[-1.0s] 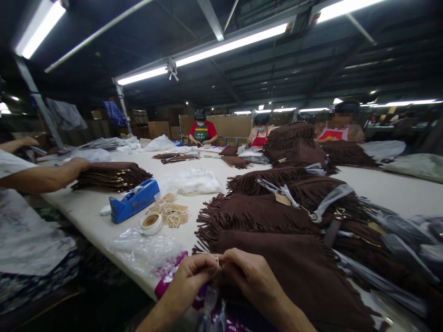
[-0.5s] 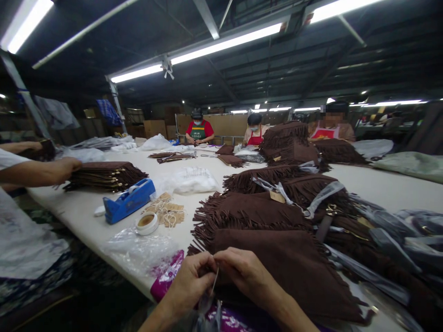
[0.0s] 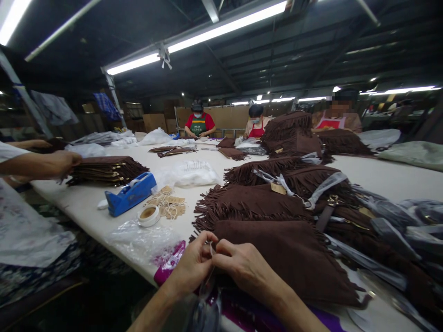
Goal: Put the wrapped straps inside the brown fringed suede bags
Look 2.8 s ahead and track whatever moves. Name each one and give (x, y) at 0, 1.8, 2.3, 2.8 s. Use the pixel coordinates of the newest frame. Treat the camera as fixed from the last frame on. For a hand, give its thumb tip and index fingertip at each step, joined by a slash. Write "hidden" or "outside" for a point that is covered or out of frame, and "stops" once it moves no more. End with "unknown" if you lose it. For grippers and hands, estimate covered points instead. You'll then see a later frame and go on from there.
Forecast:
brown fringed suede bag: (277, 258) (290, 214) (261, 214) (263, 215)
left hand: (223, 264)/(217, 246) (262, 187)/(249, 194) (222, 180)/(220, 175) (229, 214)/(235, 206)

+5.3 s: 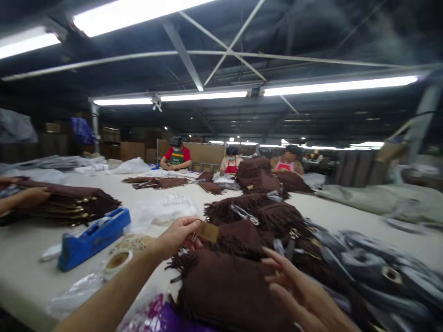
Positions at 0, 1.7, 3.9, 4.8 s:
brown paper tag: (208, 231) hidden (166, 228) (166, 228)
left hand: (203, 221)/(203, 229) (196, 246)/(199, 237) (145, 287)/(152, 288) (152, 293)/(161, 281)

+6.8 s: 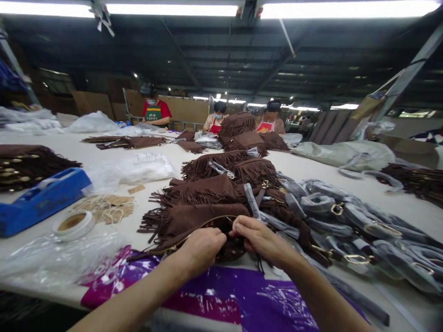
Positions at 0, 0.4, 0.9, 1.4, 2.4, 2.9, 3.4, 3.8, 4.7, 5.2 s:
brown fringed suede bag: (197, 226) (199, 226) (204, 223) (205, 222) (199, 214) (207, 213) (214, 212) (205, 223) (196, 226) (198, 223)
coiled plastic-wrapped strap: hidden hidden hidden hidden (307, 203) (311, 200) (266, 185) (226, 203) (212, 220) hidden
left hand: (219, 245)/(222, 251) (229, 244)/(235, 247) (233, 232)/(243, 226) (230, 229)/(239, 221) (234, 225)/(242, 228) (296, 211)/(309, 217) (253, 185)/(266, 187) (229, 200)/(227, 194) (238, 217)/(244, 223) (242, 224)/(250, 228)
right hand: (232, 226)/(236, 235) (240, 224)/(243, 234) (249, 231)/(248, 241) (249, 234)/(247, 240) (244, 236)/(237, 230) unknown

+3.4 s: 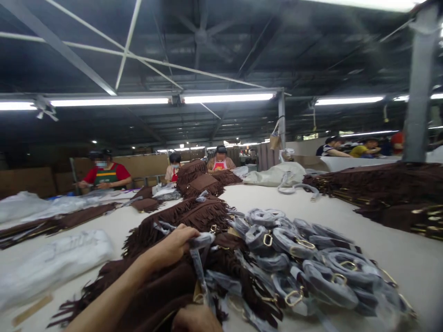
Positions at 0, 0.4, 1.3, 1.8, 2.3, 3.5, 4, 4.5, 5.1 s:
brown fringed suede bag: (156, 300) outside outside outside outside outside outside outside outside
coiled plastic-wrapped strap: (201, 241) (161, 282) (126, 328) hidden hidden outside outside outside outside
left hand: (186, 247)/(201, 243) (163, 277)/(164, 268) (165, 303)/(175, 309) (169, 314)/(182, 314) (175, 305)/(177, 320) (180, 310)/(177, 305) (177, 313)/(177, 307) (179, 315)/(178, 312) outside/(152, 320)
right hand: outside (180, 331)/outside (181, 323)/outside (180, 322)/outside (181, 320)/(183, 331) (182, 305)/(188, 310) (181, 306)/(186, 313) (179, 309)/(185, 320) (170, 330)/outside

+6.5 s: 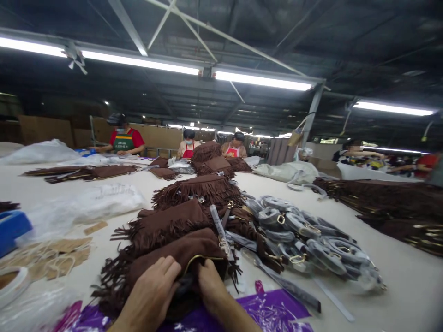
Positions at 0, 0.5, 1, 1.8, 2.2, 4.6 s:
brown fringed suede bag: (176, 261) (187, 258) (185, 259) (170, 266) (171, 257) (199, 192)
brown fringed suede bag: (170, 223) (170, 223) (170, 223) (170, 223) (170, 223) (184, 238)
left hand: (166, 284)/(179, 277) (159, 266)/(162, 271) (153, 257)/(157, 261) (120, 330)/(148, 292) (111, 317)/(134, 300) (166, 239)/(174, 241)
right hand: (183, 256)/(183, 260) (193, 273)/(193, 291) (193, 275)/(200, 288) (189, 261)/(184, 268) (148, 324)/(139, 311) (238, 251)/(233, 252)

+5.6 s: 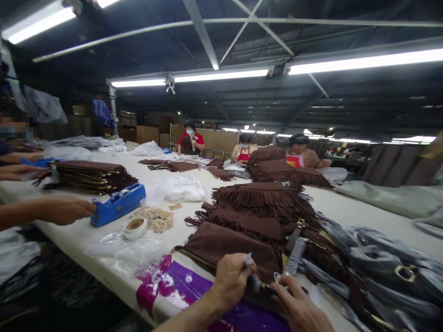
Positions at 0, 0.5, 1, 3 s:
brown fringed suede bag: (232, 254) (243, 256) (237, 255) (237, 255)
left hand: (254, 269)/(257, 280) (182, 231)/(184, 234) (157, 250)/(165, 248) unknown

